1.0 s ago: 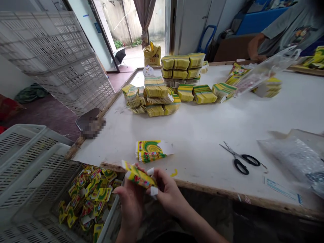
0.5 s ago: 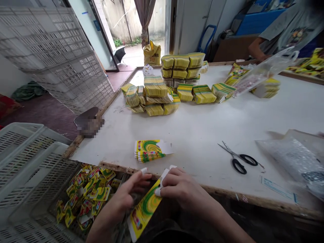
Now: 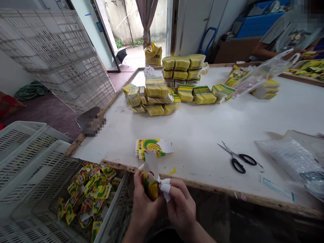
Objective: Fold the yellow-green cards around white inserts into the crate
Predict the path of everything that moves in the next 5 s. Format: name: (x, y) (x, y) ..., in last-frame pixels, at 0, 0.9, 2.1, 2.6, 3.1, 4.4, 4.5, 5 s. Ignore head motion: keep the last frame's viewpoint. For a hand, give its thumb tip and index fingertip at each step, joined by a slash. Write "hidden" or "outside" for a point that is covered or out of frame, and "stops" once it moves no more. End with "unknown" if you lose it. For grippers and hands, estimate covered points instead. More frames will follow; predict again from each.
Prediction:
yellow-green card box: (151, 181) (161, 184) (154, 179) (155, 179) (154, 182) hidden hidden hidden
yellow-green card box: (153, 146) (153, 146) (153, 146) (153, 146) (153, 146) (148, 146) (149, 145) (128, 180)
left hand: (162, 186)/(145, 167) (162, 191)/(154, 176) (154, 186)/(149, 168) (156, 186)/(150, 165) (156, 190)/(150, 170) (116, 184)/(107, 176) (129, 186)/(123, 175) (111, 177)/(131, 170)
right hand: (168, 192)/(161, 187) (167, 184)/(159, 176) (164, 185)/(159, 184) (164, 183)/(158, 176) (163, 191)/(154, 179) (161, 152)/(156, 143) (161, 153)/(157, 142) (142, 204)/(141, 177)

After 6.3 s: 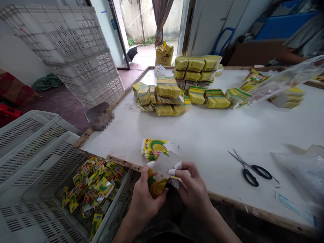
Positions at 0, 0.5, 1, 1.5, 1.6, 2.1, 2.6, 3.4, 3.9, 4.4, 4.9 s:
yellow-green card box: (160, 175) (157, 177) (163, 191) (167, 183) (165, 184) (165, 180) (163, 184) hidden hidden hidden hidden
yellow-green card box: (157, 146) (157, 146) (157, 146) (157, 146) (157, 146) (157, 146) (157, 146) (155, 147) (143, 168) (154, 170) (165, 180)
left hand: (164, 189)/(152, 165) (165, 184)/(149, 166) (168, 197)/(152, 176) (166, 192)/(162, 181) (165, 191)/(161, 180) (160, 190)/(157, 168) (162, 194)/(159, 174) (111, 184)/(92, 176) (122, 180)/(142, 153) (142, 175)/(154, 164) (151, 189)/(158, 165)
right hand: (178, 177)/(171, 173) (171, 185)/(172, 190) (170, 177)/(159, 182) (165, 184)/(163, 178) (164, 181)/(161, 177) (173, 182)/(166, 164) (175, 189)/(168, 183) (168, 154)/(163, 145) (153, 181)/(156, 156) (162, 184)/(157, 172) (168, 186)/(165, 191)

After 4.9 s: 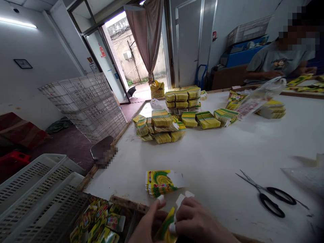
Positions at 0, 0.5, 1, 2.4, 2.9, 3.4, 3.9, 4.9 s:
yellow-green card box: (171, 221) (165, 214) (178, 235) (167, 225) (163, 222) (166, 222) (107, 209) hidden
left hand: (157, 235)/(164, 202) (173, 221)/(152, 198) (185, 242)/(166, 211) (170, 241)/(163, 213) (165, 239)/(163, 211) (168, 237)/(164, 209) unknown
right hand: (175, 228)/(173, 237) (183, 219)/(178, 204) (181, 210)/(169, 226) (180, 230)/(165, 217) (175, 227)/(166, 225) (176, 228)/(168, 213) (173, 186)/(167, 177) (174, 192)/(172, 181)

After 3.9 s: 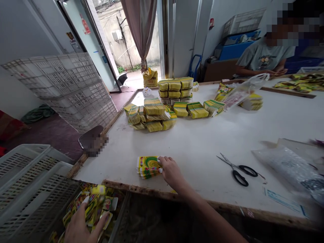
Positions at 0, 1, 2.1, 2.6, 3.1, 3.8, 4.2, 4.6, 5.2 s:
yellow-green card box: (150, 163) (152, 160) (147, 208) (155, 202) (157, 199) stops
right hand: (163, 168)/(157, 160) (163, 173)/(161, 164) (151, 198)/(142, 193) (160, 189)/(149, 193) (160, 191)/(155, 192) (163, 196)/(166, 199) (165, 197)/(166, 197) (162, 202)/(155, 190) (170, 199)/(160, 186)

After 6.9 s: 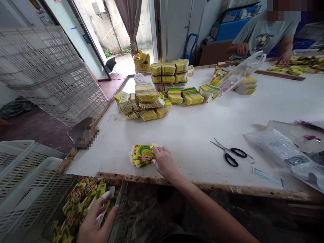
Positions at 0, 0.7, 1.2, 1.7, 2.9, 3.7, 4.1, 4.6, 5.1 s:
yellow-green card box: (144, 152) (123, 195) (145, 188) (154, 194) (157, 183) (162, 188) (158, 187) stops
left hand: (113, 205)/(107, 194) (108, 204)/(138, 171) (133, 195)/(139, 180) (143, 212)/(144, 175) (162, 192)/(146, 172) (162, 200)/(155, 183) (161, 197)/(151, 177) (156, 196)/(150, 175) (156, 197)/(152, 179)
right hand: (156, 159)/(151, 149) (139, 225)/(134, 196) (158, 190)/(154, 195) (160, 191)/(159, 193) (172, 178)/(164, 184) (161, 189)/(156, 184) (159, 198)/(152, 176) (165, 185)/(156, 168) (167, 188)/(160, 189)

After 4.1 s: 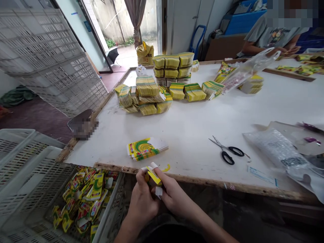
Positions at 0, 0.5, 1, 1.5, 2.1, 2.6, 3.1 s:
right hand: (154, 189)/(148, 169) (160, 178)/(153, 161) (162, 181)/(156, 182) (160, 182)/(151, 168) (155, 174)/(150, 160) (160, 180)/(150, 171) (157, 177)/(150, 172)

